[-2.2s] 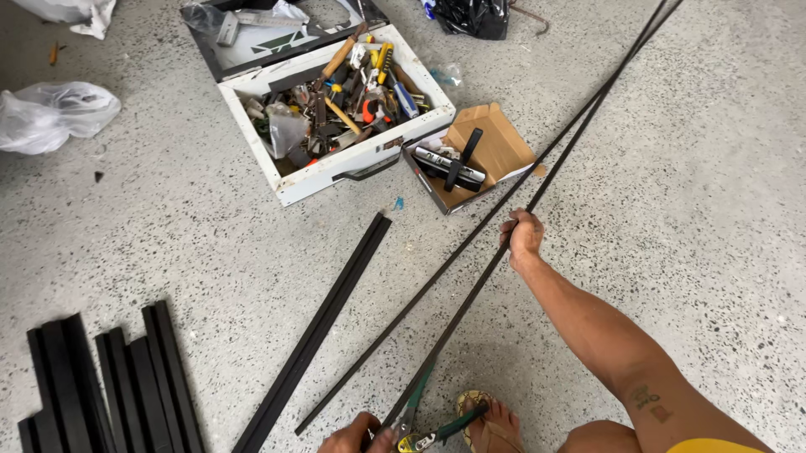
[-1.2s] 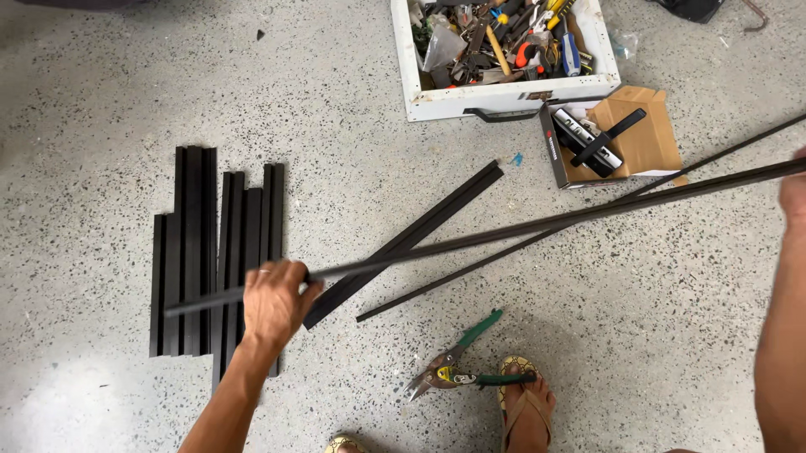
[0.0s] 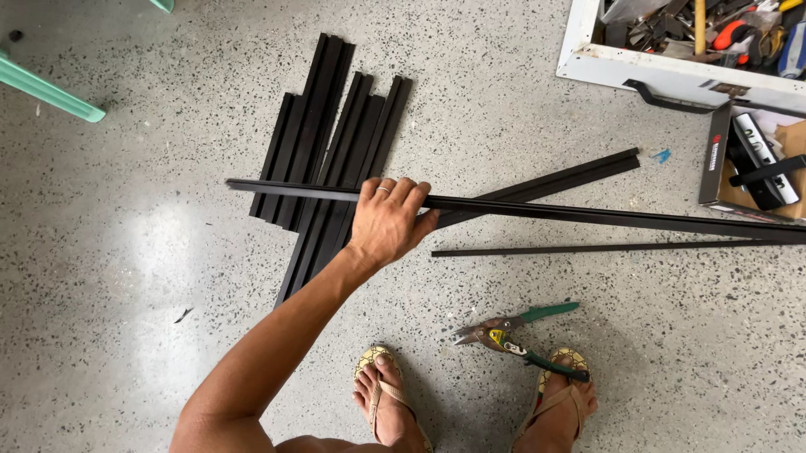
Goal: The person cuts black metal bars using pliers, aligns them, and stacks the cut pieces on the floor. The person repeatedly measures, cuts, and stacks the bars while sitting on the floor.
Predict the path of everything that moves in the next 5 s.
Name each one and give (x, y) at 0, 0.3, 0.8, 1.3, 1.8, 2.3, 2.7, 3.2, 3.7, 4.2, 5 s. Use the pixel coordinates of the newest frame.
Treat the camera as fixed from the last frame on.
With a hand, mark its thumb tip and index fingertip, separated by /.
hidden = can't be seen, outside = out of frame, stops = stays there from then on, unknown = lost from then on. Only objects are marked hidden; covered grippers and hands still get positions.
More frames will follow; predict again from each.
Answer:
long thin black metal strip: (592, 216) (563, 244) (379, 236) (357, 281) (373, 297) (432, 272) (561, 246) (513, 255) (491, 267) (476, 269) (470, 283)
wide black grooved metal bar: (523, 193) (523, 193) (523, 193) (523, 193) (515, 194) (529, 194) (627, 214) (622, 233) (586, 241) (570, 246) (601, 254)
left hand: (438, 213)/(425, 190) (445, 251)/(427, 239) (370, 242)/(354, 253) (392, 283)/(387, 278) (402, 254)/(397, 230) (417, 225)/(412, 215) (452, 244)/(457, 229) (458, 252)/(460, 236) (431, 266)/(430, 252) (415, 281)/(418, 257) (442, 295)/(428, 286)
right hand: (767, 289)/(716, 274) (802, 233)/(744, 227) (547, 179)/(527, 191) (662, 235)/(640, 243) (612, 260)/(591, 264) (568, 248)/(555, 249) (484, 254)/(470, 267) (486, 253)/(469, 275) (680, 229)/(670, 237) (672, 236)/(665, 240) (690, 243)/(685, 242)

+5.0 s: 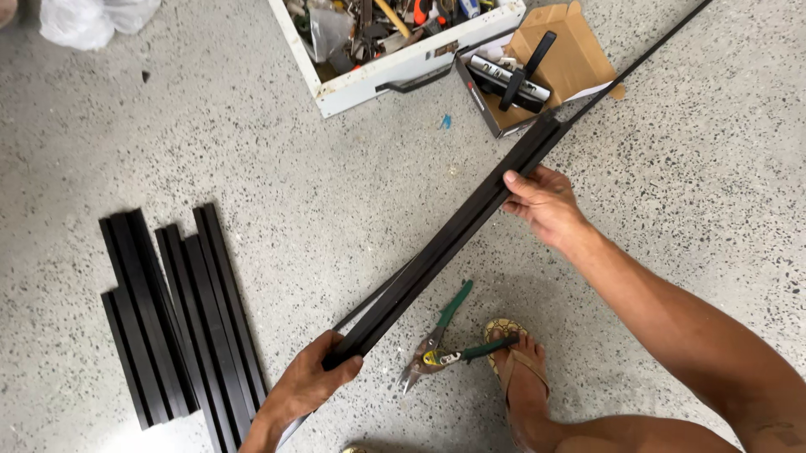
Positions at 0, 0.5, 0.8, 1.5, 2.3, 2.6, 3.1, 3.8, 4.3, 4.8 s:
long thin black metal strip: (378, 333) (386, 336) (391, 334) (378, 333) (382, 335) (382, 322) (367, 330) (382, 321) (368, 353) (380, 337)
wide black grooved metal bar: (443, 242) (458, 248) (460, 243) (443, 246) (447, 242) (442, 240) (441, 233) (432, 214) (392, 238) (420, 228)
left hand: (363, 362)/(352, 358) (372, 353)/(348, 352) (371, 348)/(351, 349) (362, 358)/(342, 348) (349, 346)/(341, 363) (351, 346)/(335, 355) (346, 346)/(331, 354) (339, 342)/(334, 344) (337, 347)/(337, 350) (337, 336)/(338, 327)
right hand: (507, 175)/(507, 175) (520, 186)/(527, 188) (524, 187)/(530, 188) (516, 183)/(518, 189) (516, 177)/(520, 170) (517, 173)/(523, 176) (507, 175)/(507, 174) (509, 184)/(507, 183) (480, 211)/(488, 213) (495, 201)/(493, 193)

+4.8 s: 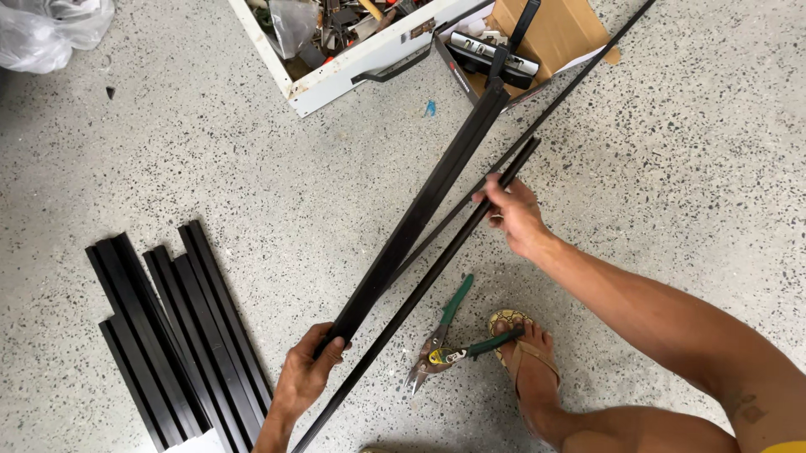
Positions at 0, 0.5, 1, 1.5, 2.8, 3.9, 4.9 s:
long thin black metal strip: (384, 337) (376, 333) (372, 332) (371, 336) (376, 338) (362, 336) (369, 314)
wide black grooved metal bar: (416, 221) (419, 241) (417, 238) (421, 238) (446, 231) (419, 233) (403, 251)
left hand: (341, 341)/(341, 331) (340, 349)/(336, 339) (336, 352)/(332, 339) (334, 356)/(332, 340) (364, 372)/(354, 344) (338, 375)/(339, 361) (330, 370)/(316, 361)
right hand: (490, 187)/(487, 179) (494, 175)/(496, 184) (492, 174)/(484, 180) (494, 173)/(484, 175) (507, 156)/(518, 167) (490, 141)/(492, 163) (506, 128)/(491, 135)

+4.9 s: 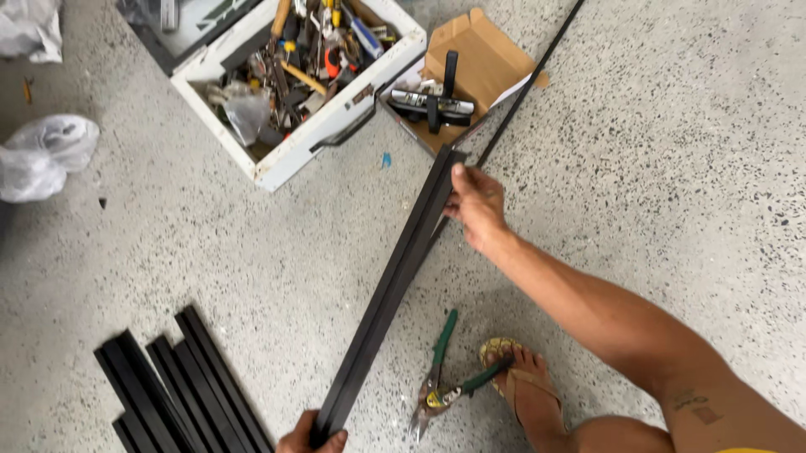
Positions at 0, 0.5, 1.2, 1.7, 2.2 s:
long thin black metal strip: (365, 365) (379, 337) (427, 265) (432, 244) (434, 241)
wide black grooved metal bar: (388, 296) (389, 291) (410, 270) (415, 251) (415, 249)
right hand: (456, 166)/(445, 173) (448, 189)/(438, 195) (439, 251)/(425, 254) (438, 254)/(420, 253) (435, 253)/(423, 263)

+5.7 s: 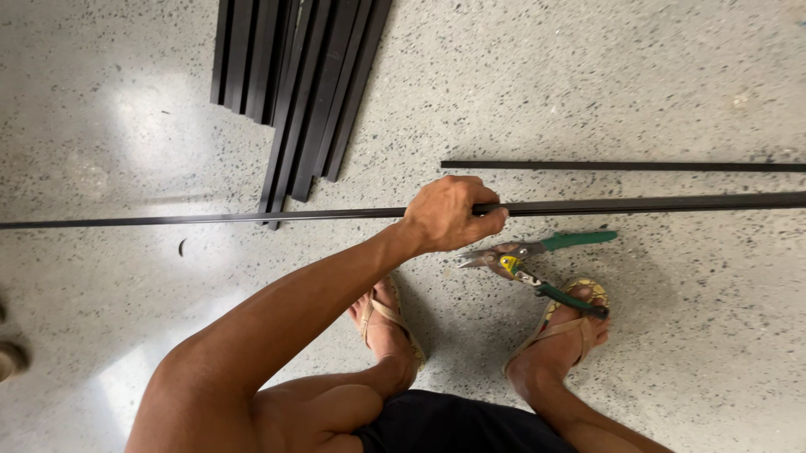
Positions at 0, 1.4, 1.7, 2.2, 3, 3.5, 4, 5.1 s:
long thin black metal strip: (378, 213) (410, 191) (408, 182) (407, 190) (408, 191) (403, 192) (409, 192) (418, 189)
wide black grooved metal bar: (680, 203) (756, 207) stops
green-handled tin snips: (519, 264) (519, 264) (518, 259) (559, 277) (554, 270) (551, 269) (548, 267) (541, 263)
left hand: (502, 216)/(493, 210) (524, 191)/(511, 185) (525, 178)/(511, 168) (529, 186)/(516, 174) (531, 188)/(519, 179) (525, 187)/(515, 177) (532, 187)/(524, 174) (531, 185)/(530, 167)
right hand: outside (548, 322)/(557, 231) (555, 308)/(556, 231) (541, 344)/(564, 287) (534, 348)/(545, 278) (539, 342)/(539, 282) (525, 339)/(542, 274) (517, 331)/(525, 289)

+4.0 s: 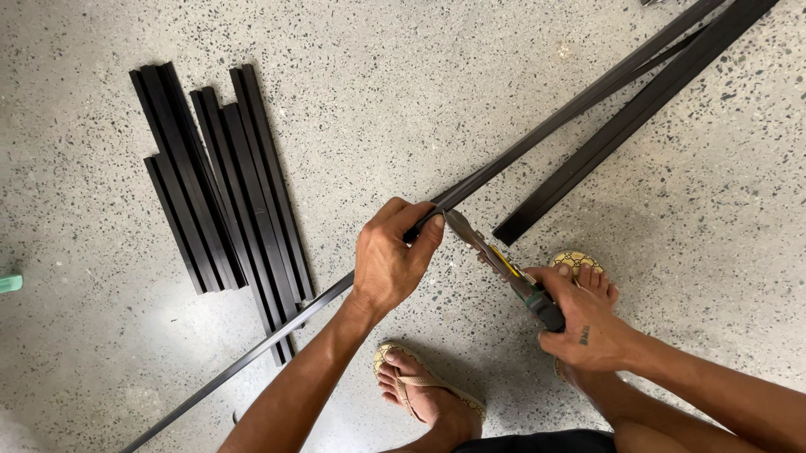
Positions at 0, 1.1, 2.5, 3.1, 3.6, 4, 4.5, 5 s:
long thin black metal strip: (350, 281) (360, 273) (358, 263) (359, 266) (357, 267) (358, 266) (364, 269) (374, 266)
left hand: (440, 219)/(433, 210) (443, 216)/(437, 202) (443, 205)/(439, 190) (444, 210)/(442, 189) (440, 209)/(440, 188) (443, 208)/(441, 189) (445, 217)/(442, 198) (454, 219)/(450, 197)
right hand: (547, 338)/(527, 270) (540, 334)/(524, 291) (540, 343)/(531, 276) (543, 343)/(529, 292) (545, 340)/(529, 290) (545, 337)/(529, 291) (545, 333)/(534, 307) (544, 322)/(536, 291)

